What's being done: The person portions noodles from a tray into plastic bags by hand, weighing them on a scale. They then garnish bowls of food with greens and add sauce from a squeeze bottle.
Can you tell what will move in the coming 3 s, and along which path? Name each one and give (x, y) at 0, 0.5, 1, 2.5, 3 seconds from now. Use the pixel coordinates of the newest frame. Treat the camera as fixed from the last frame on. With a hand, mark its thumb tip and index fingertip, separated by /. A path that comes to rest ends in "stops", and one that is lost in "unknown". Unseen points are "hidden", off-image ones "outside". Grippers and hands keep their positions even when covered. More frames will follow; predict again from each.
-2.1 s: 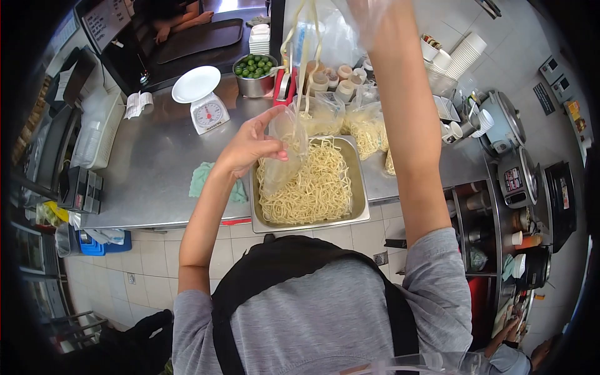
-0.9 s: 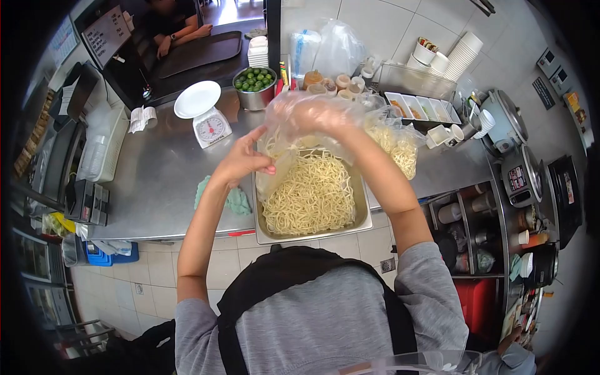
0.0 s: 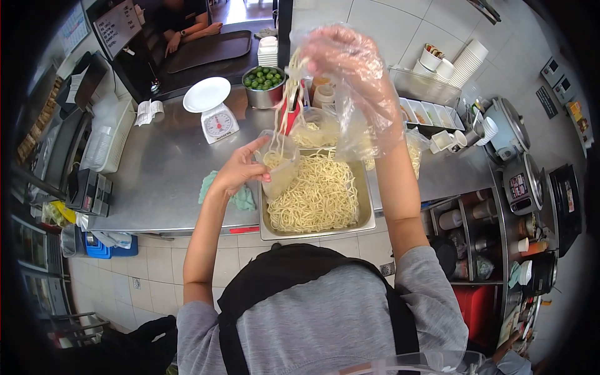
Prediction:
clear plastic noodle bag: (278, 166) (277, 169) (275, 157) (227, 85) (219, 78)
left hand: (267, 170)/(267, 140) (275, 164)/(271, 129) (255, 148)/(258, 114) (245, 91)/(245, 79) (207, 62)/(204, 47)
right hand: (313, 47)/(308, 41) (270, 149)/(273, 139) (272, 117)/(271, 91) (365, 186)/(365, 177) (348, 184)/(350, 178)

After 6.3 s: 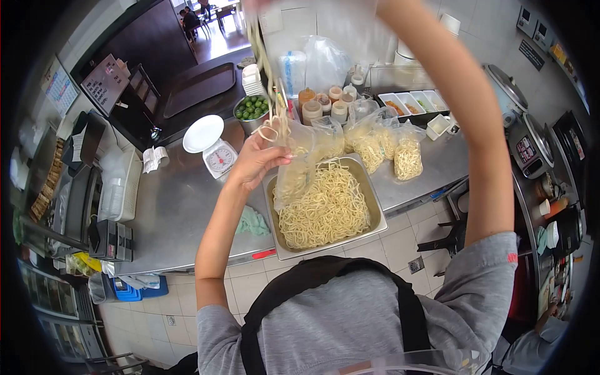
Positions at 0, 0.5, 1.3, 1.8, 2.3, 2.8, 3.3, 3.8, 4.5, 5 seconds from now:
clear plastic noodle bag: (294, 167) (291, 173) (234, 137) (207, 128) (205, 133) (204, 128) (264, 174) (294, 174) (336, 174) (425, 161)
left hand: (288, 149)/(285, 126) (289, 169)/(280, 137) (208, 119)/(207, 94) (205, 124)/(202, 103) (230, 137)/(229, 120) (202, 125)/(192, 109) (242, 163)/(241, 133) unknown
right hand: outside (285, 128)/(280, 119) (307, 97)/(303, 74) (361, 157)/(356, 146) (350, 220)/(360, 214) (353, 207)/(357, 200) (367, 127)/(353, 115) unknown

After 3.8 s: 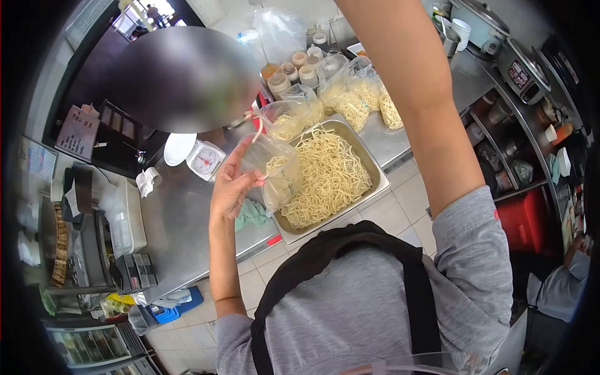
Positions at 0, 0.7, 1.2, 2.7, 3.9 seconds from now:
clear plastic noodle bag: (268, 157) (312, 144) (412, 105) (399, 93) (399, 93)

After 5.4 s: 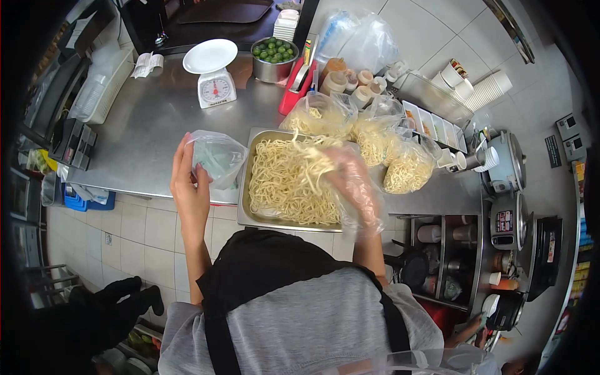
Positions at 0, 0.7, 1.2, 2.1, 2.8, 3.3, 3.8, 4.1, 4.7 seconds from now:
clear plastic noodle bag: (217, 159) (219, 165) (226, 166) (242, 165) (248, 171) (243, 173) (222, 172) (222, 169) (231, 168)
handful of yellow noodles: (316, 167) (319, 163) (311, 149) (309, 176) (361, 172) (307, 185) (302, 170) (327, 148) (300, 170)
left hand: (197, 167)/(192, 138) (200, 172)/(197, 143) (208, 171)/(204, 143) (222, 168)/(221, 139) (231, 180)/(227, 141) (225, 186)/(220, 147) (208, 182)/(199, 148) (211, 179)/(201, 145) (219, 177)/(210, 142)
right hand: (323, 179)/(321, 154) (328, 175)/(335, 149) (311, 170)/(316, 139) (325, 192)/(322, 160) (382, 164)/(383, 146) (314, 203)/(314, 169) (308, 179)/(310, 148) (344, 157)/(343, 121) (315, 169)/(306, 144)

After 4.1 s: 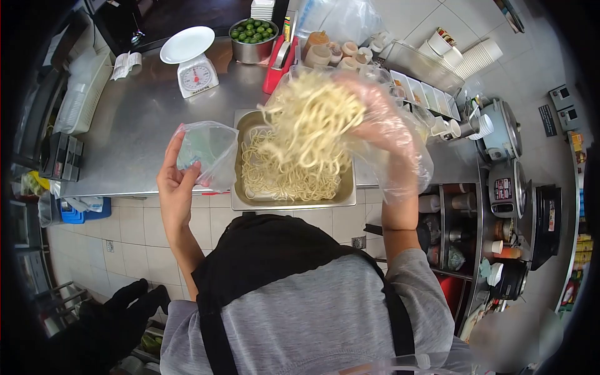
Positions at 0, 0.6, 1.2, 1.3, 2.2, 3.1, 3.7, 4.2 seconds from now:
clear plastic noodle bag: (207, 154) (216, 151) (217, 154) (215, 156) (254, 160) (274, 115) (315, 150) (308, 121)
handful of yellow noodles: (314, 117) (288, 146) (318, 143) (337, 119) (354, 10) (315, 79) (309, 138) (307, 117)
left hand: (196, 165)/(184, 132) (205, 162)/(193, 128) (203, 166)/(192, 131) (203, 167)/(192, 131) (235, 175)/(241, 128) (292, 105)/(302, 72) (295, 144)/(320, 101) (293, 127)/(306, 90)
right hand: (332, 125)/(328, 88) (305, 143)/(293, 118) (335, 148)/(331, 119) (359, 125)/(353, 98) (445, 78)/(436, 56) (342, 81)/(324, 65) (296, 123)/(299, 123) (299, 142)/(328, 78)

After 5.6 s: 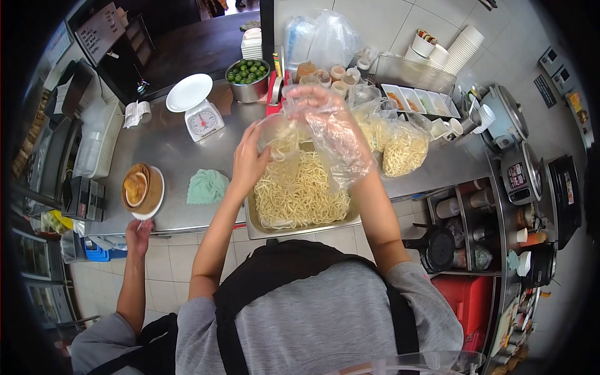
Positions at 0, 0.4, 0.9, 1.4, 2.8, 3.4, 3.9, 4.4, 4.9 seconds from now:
clear plastic noodle bag: (280, 150) (274, 159) (267, 153) (211, 102) (207, 96) (268, 158) (257, 142) (181, 74) (190, 89)
handful of yellow noodles: (281, 152) (273, 164) (266, 155) (218, 117) (210, 109) (266, 167) (255, 156) (177, 84) (175, 95)
left hand: (267, 151)/(265, 124) (266, 155)/(266, 124) (259, 159)/(265, 124) (183, 88)/(196, 63) (186, 84)/(189, 60) (258, 158)/(263, 122) (240, 132)/(248, 99) (179, 65)/(184, 47) (208, 88)/(209, 76)
right hand: (302, 113)/(295, 95) (273, 112)/(267, 97) (285, 149)/(282, 131) (303, 127)/(306, 103) (366, 73)/(348, 61) unknown

